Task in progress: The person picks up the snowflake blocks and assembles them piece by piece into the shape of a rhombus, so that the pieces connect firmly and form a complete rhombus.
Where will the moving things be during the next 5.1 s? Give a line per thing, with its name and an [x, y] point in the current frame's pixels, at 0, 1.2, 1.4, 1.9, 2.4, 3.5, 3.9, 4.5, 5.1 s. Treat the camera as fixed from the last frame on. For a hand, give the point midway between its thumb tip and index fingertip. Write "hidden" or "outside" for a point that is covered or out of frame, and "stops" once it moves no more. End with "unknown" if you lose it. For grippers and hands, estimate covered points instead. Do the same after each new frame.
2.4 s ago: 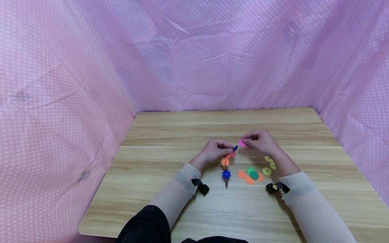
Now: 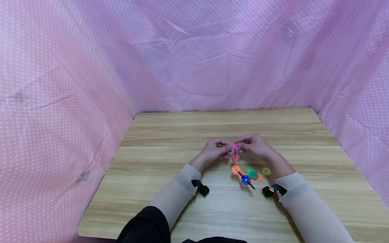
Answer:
multicolored snowflake block chain: [236, 169] [237, 166] [237, 165] [239, 162] [237, 162] [239, 162] stops
pink snowflake block: [235, 146] [229, 145] stops
yellow snowflake block: [267, 159] [267, 159] [268, 159] [265, 152] [263, 150] [241, 141] [235, 143] stops
left hand: [231, 148] [227, 143] stops
right hand: [237, 145] [263, 150] [267, 154] [265, 152] [263, 152] [243, 142] [238, 144] [235, 147] [236, 147]

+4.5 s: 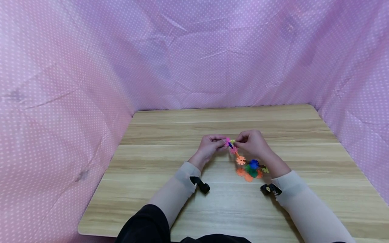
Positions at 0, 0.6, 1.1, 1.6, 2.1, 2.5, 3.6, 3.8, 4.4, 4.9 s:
yellow snowflake block: [273, 163] [273, 163] [273, 163] [271, 162] [267, 148] [265, 147] [243, 140] [241, 140] [238, 140] [237, 140]
right hand: [234, 145] [236, 145] [261, 148] [275, 159] [266, 150] [266, 147] [245, 141] [243, 141] [240, 140] [239, 140]

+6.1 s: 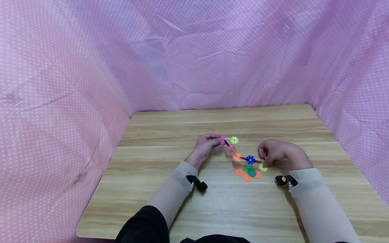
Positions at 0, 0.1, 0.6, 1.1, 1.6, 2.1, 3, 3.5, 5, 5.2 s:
yellow snowflake block: [263, 167] [261, 165] [257, 149] [255, 145] [244, 135] [239, 137] [237, 135] [236, 136] [226, 140] [226, 140]
dark green snowflake block: [252, 173] [252, 173] [252, 173] [252, 173] [252, 173] [252, 173] [252, 173] [252, 173] [246, 165] [246, 153]
light green snowflake block: [248, 169] [248, 169] [248, 169] [248, 169] [248, 169] [248, 169] [248, 169] [248, 169] [244, 162] [242, 153]
orange snowflake block: [258, 174] [258, 174] [258, 174] [258, 174] [258, 174] [258, 174] [258, 174] [258, 174] [253, 167] [251, 163]
right hand: [265, 163] [262, 160] [257, 150] [255, 146] [246, 135] [242, 138] [238, 138] [239, 138] [249, 162] [248, 154]

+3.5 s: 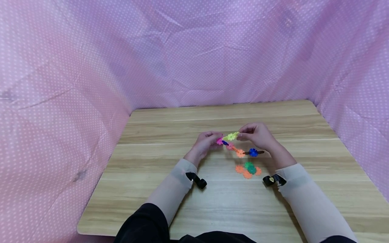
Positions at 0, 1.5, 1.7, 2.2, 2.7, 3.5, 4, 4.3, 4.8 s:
multicolored snowflake block chain: [240, 153] [229, 156] [229, 156] [230, 155] [230, 155] [232, 157] stops
yellow snowflake block: [236, 134] [226, 137] [226, 137] [226, 138] [227, 137] [228, 139] stops
dark green snowflake block: [252, 169] [246, 162] [246, 151] [246, 148] [244, 142] [236, 138] stops
light green snowflake block: [248, 165] [244, 159] [242, 151] stops
orange snowflake block: [258, 171] [253, 164] [251, 161] stops
left hand: [221, 135] [223, 138] [223, 138] [223, 138] [224, 138] [226, 139] stops
right hand: [239, 135] [249, 159] [248, 151] [246, 150] [246, 143] [237, 137] stops

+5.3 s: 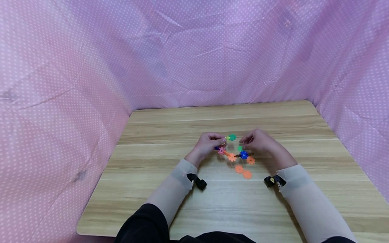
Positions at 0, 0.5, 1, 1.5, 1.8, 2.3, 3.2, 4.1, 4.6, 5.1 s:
dark green snowflake block: [232, 138] [232, 138] [231, 138] [230, 140] [228, 142] [226, 145] stops
light green snowflake block: [241, 148] [243, 147] [238, 139] [236, 139] [234, 141] [231, 142] stops
orange snowflake block: [251, 161] [251, 161] [251, 161] [251, 161] [251, 161] [251, 161] [251, 161] [251, 157] [250, 146] [249, 142]
right hand: [242, 146] [244, 149] [239, 141] [235, 142] [233, 143] [229, 145] [234, 143] [253, 154] [250, 146] [249, 142]

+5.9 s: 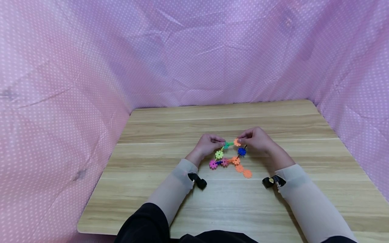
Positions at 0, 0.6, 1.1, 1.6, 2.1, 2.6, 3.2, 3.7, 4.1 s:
orange snowflake block: [239, 168] [239, 168] [239, 168] [240, 168] [243, 163] [249, 147] [245, 138] [238, 139] [237, 139]
right hand: [238, 141] [235, 142] [234, 141] [243, 163] [248, 166] [249, 149] [245, 137] [239, 138] [237, 139]

